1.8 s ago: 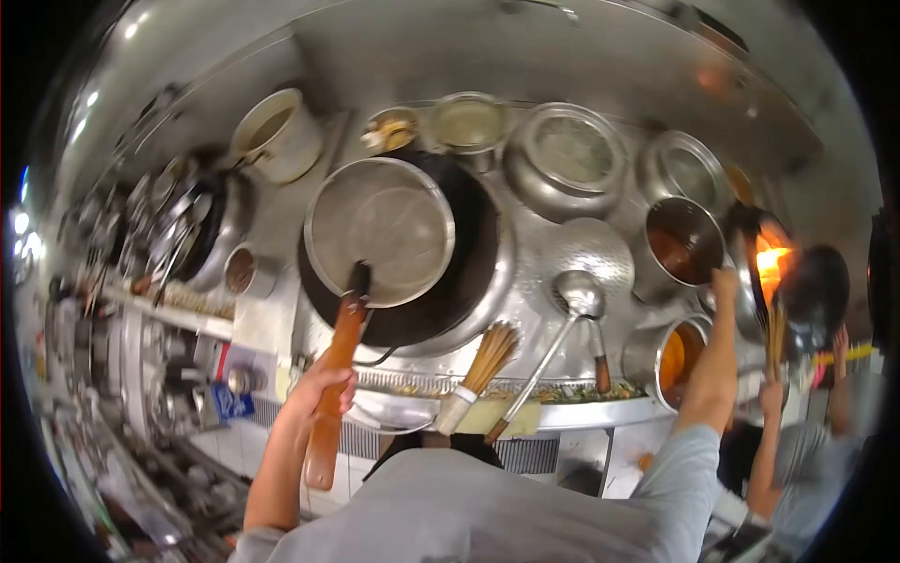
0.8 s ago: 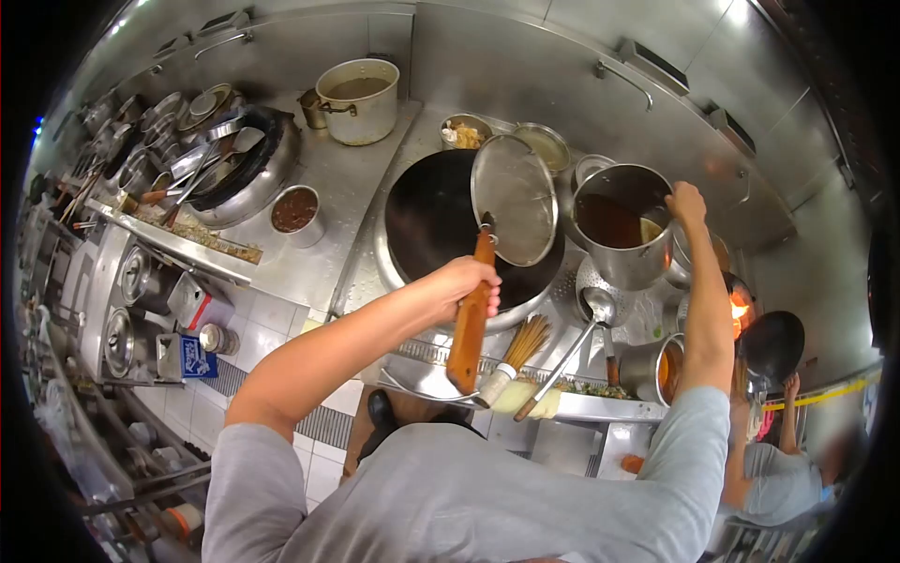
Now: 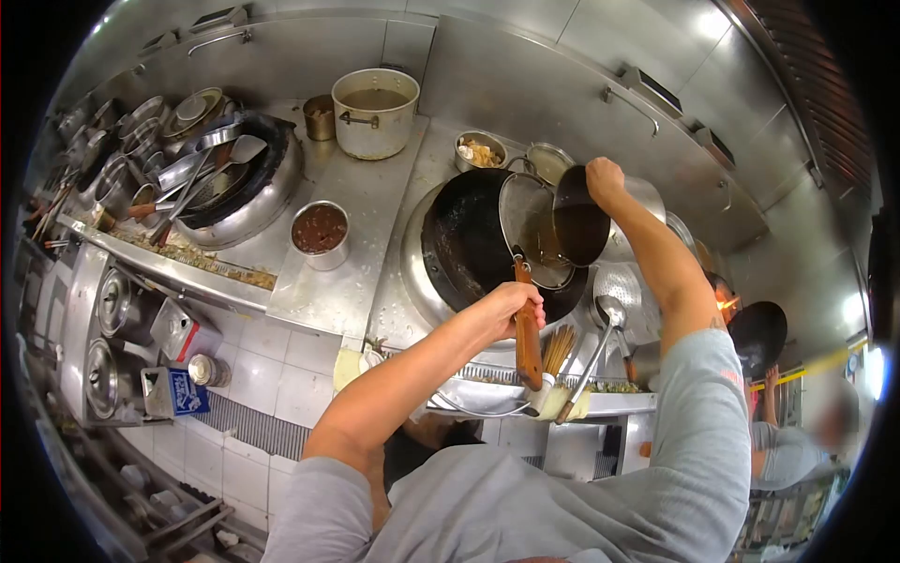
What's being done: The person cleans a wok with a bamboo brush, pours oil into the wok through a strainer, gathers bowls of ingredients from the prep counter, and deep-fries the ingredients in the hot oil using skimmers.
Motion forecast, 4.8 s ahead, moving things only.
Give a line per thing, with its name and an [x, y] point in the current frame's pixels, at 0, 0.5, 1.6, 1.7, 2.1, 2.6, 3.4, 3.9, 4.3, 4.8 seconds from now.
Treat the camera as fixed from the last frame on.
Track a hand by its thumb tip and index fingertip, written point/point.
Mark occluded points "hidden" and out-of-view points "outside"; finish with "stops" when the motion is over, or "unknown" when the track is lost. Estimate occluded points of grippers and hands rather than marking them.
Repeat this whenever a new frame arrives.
large mesh strainer with wooden handle: [534, 235] [526, 238] [541, 233] [537, 233] [533, 242] [541, 178] [538, 94] [583, 19] [628, 59] [656, 152]
steel oil pot: [602, 217] [598, 204] [676, 251] [679, 258] [661, 285] [659, 272] stops
small metal mesh strainer: hidden hidden hidden hidden hidden hidden [515, 144] [448, 138] [477, 46] [517, 18]
left hand: [541, 295]/[537, 298] [524, 302]/[519, 307] [546, 329]/[545, 327] [550, 327]/[549, 319] [553, 322]/[550, 328] [571, 290]/[562, 274] [517, 196]/[513, 197] [418, 225]/[409, 209] [439, 112]/[433, 81] [479, 63]/[495, 42]
right hand: [596, 171]/[597, 171] [563, 164]/[565, 163] [720, 254]/[721, 249] [718, 268]/[719, 266] [680, 313]/[686, 309] [588, 348]/[574, 338] [558, 246]/[562, 233] [612, 149]/[623, 114] [634, 196]/[652, 163] [624, 310]/[650, 284]

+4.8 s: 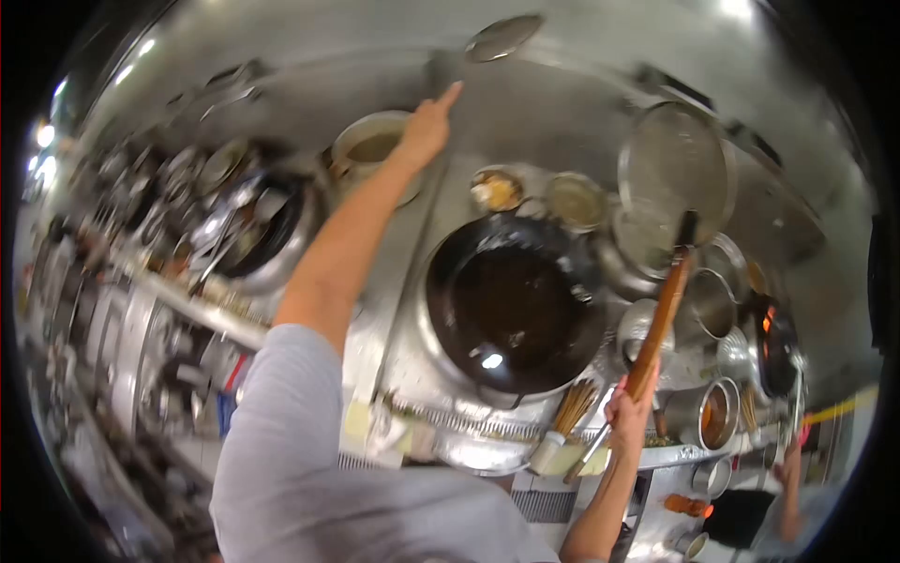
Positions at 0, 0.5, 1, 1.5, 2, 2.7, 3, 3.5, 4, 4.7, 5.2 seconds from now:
large mesh strainer with wooden handle: [676, 183] [324, 156] [270, 301] [271, 294] stops
small metal mesh strainer: [503, 38] [202, 172] [252, 265] [287, 284] [281, 293] stops
steel can of brown sauce: [332, 292] [332, 292] [332, 292] [331, 291] [339, 265] stops
left hand: [442, 113]/[456, 84] [224, 328]/[207, 308] [230, 383]/[228, 365] [271, 377]/[268, 362] [259, 378]/[238, 360] [515, 550]/[532, 537] outside outside [438, 505]/[441, 502] outside outside
right hand: [619, 393]/[660, 357] [367, 361]/[366, 344] [274, 409]/[280, 413] [339, 298]/[324, 310] [320, 333]/[322, 322] outside outside outside outside unknown

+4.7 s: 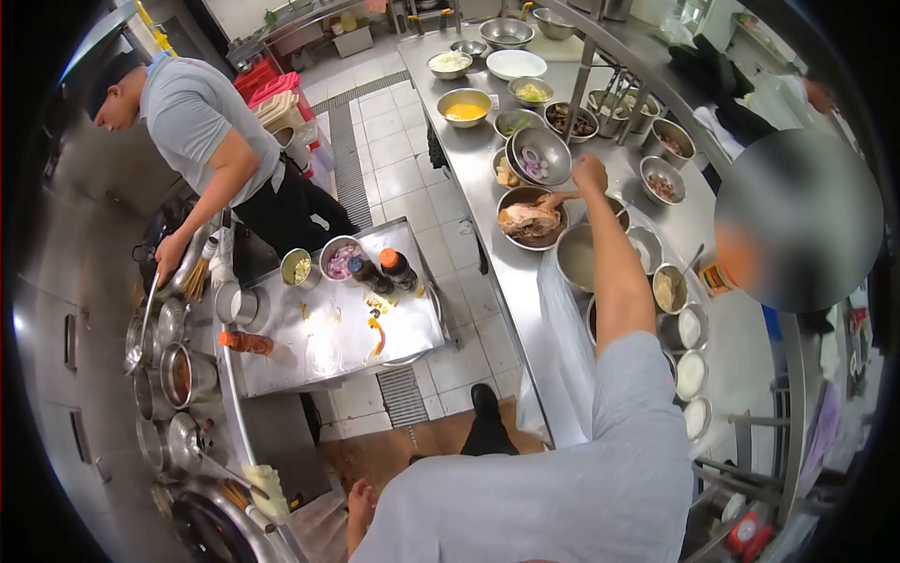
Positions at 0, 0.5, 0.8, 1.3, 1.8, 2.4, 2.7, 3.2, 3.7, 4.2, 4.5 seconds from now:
large mesh strainer with wooden handle: outside outside outside outside outside outside outside outside outside [211, 547] [213, 553]
steel onion bowl: [541, 156] [537, 140] [550, 109] [470, 178] [324, 452] [288, 503] [282, 508] [280, 505] [212, 512] [177, 524] [185, 553]
left hand: [370, 483]/[366, 476] [380, 465]/[377, 458] [391, 412]/[388, 400] [374, 423]/[369, 409] [293, 546]/[285, 544] outside outside outside outside outside outside
right hand: [576, 156]/[581, 153] [566, 134]/[572, 137] [581, 115]/[584, 118] [506, 155]/[515, 152] [317, 432]/[316, 428] [274, 492]/[271, 488] [267, 498]/[266, 494] [264, 491]/[262, 488] [205, 503]/[203, 500] [164, 518]/[155, 515] [183, 562]/outside

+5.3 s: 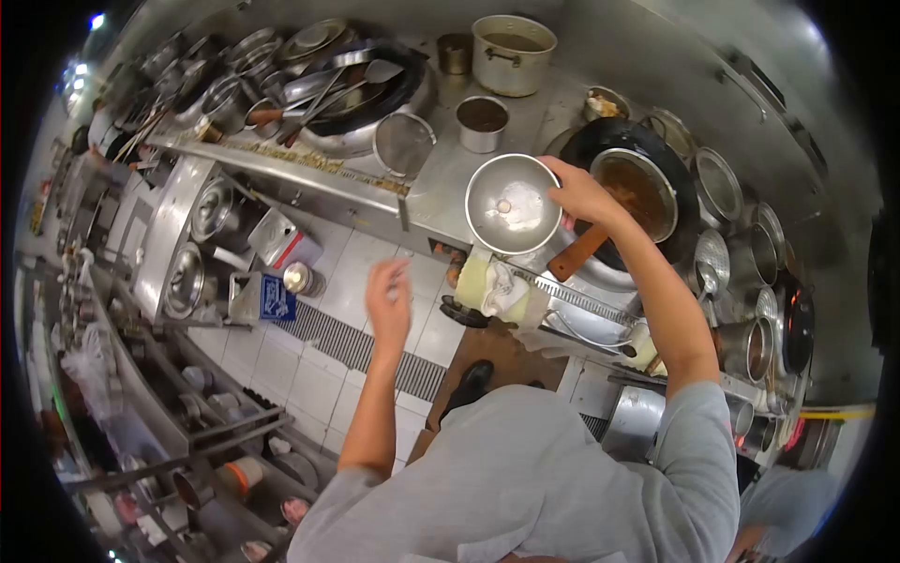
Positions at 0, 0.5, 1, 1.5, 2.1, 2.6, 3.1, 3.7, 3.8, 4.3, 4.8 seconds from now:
steel onion bowl: [513, 204] [639, 158] [716, 242] [467, 223] [460, 191] stops
left hand: [407, 271]/[406, 261] [623, 179]/[627, 176] [359, 235]/[345, 215] [376, 311]/[358, 294] [496, 376]/[500, 363] [558, 353]/[552, 352] [548, 358]/[544, 355] [537, 351]/[533, 348] [535, 354]/[531, 351] [547, 352]/[544, 348] [545, 352]/[542, 352]
right hand: [555, 192]/[535, 168] [672, 151]/[666, 123] [746, 263]/[753, 222] [487, 242]/[503, 228] [609, 358]/[621, 355] [550, 353]/[542, 353] unknown

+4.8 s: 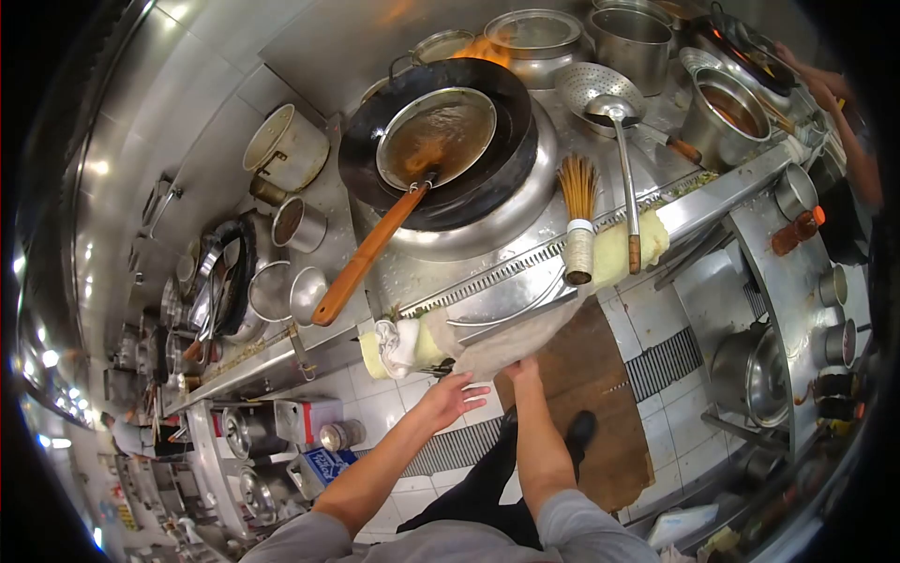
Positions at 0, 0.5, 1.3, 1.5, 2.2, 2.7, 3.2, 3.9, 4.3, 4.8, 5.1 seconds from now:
left hand: [470, 370]/[475, 369] [472, 361]/[474, 361] [472, 370]/[476, 371] [477, 373]/[483, 374] [477, 366]/[486, 365] [486, 381]/[492, 381] [485, 361]/[491, 361] [487, 363]/[493, 363] [475, 389]/[475, 386] [430, 212]/[420, 215] [372, 219]/[365, 221]
right hand: [523, 328]/[510, 324] [520, 334]/[519, 328] [526, 322]/[513, 320] [525, 323]/[513, 319] [529, 324]/[516, 321] [532, 312]/[521, 309] [524, 330]/[520, 325] [531, 328]/[525, 327] [566, 373]/[564, 372] [643, 461]/[649, 452] [612, 488]/[616, 482]

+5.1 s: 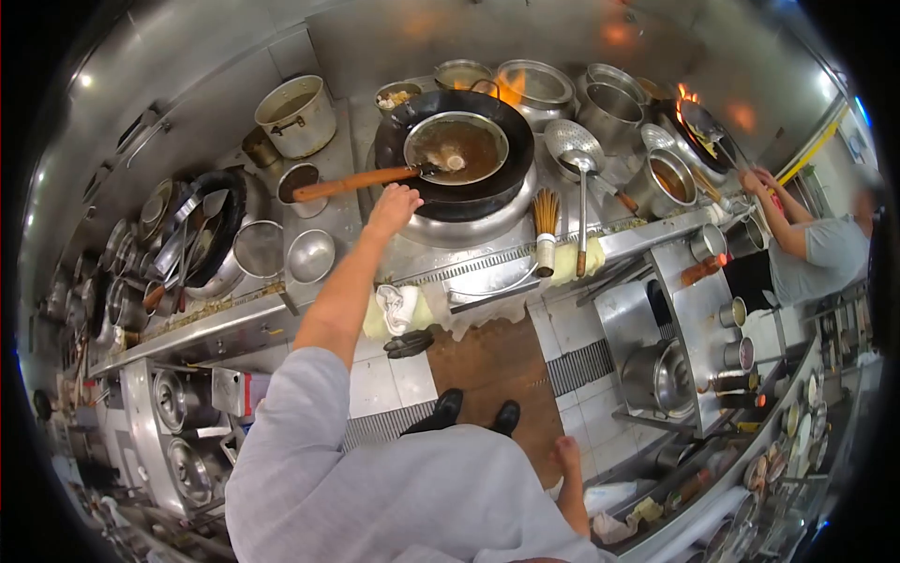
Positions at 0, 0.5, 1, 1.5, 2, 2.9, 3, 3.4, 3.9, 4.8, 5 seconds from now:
steel bowl of raw red meat: hidden hidden [781, 460] [781, 460] [781, 460] [781, 460] [781, 460] [779, 455] [779, 452] [737, 323] [691, 311]
steel bowl with chicken: hidden hidden [760, 469] [760, 469] [760, 469] [760, 469] [760, 469] [757, 468] [755, 461] [742, 406] [720, 362]
left hand: [421, 200]/[413, 200] [407, 194]/[398, 195] [466, 251]/[462, 235] [622, 442]/[630, 434] [679, 462]/[685, 458] [786, 434]/[787, 429] [790, 435]/[789, 430] [785, 443]/[780, 443] [786, 438]/[782, 437] [732, 308]/[725, 308] [685, 297]/[678, 297]
right hand: [557, 440]/[559, 436] [552, 444]/[555, 441] [578, 488]/[586, 487] [657, 516]/[670, 517] [679, 528]/[691, 526] [755, 475]/[748, 476] [754, 474]/[747, 476] [751, 472]/[748, 474] [747, 472]/[747, 471] [745, 424]/[743, 414] [724, 378]/[721, 372]

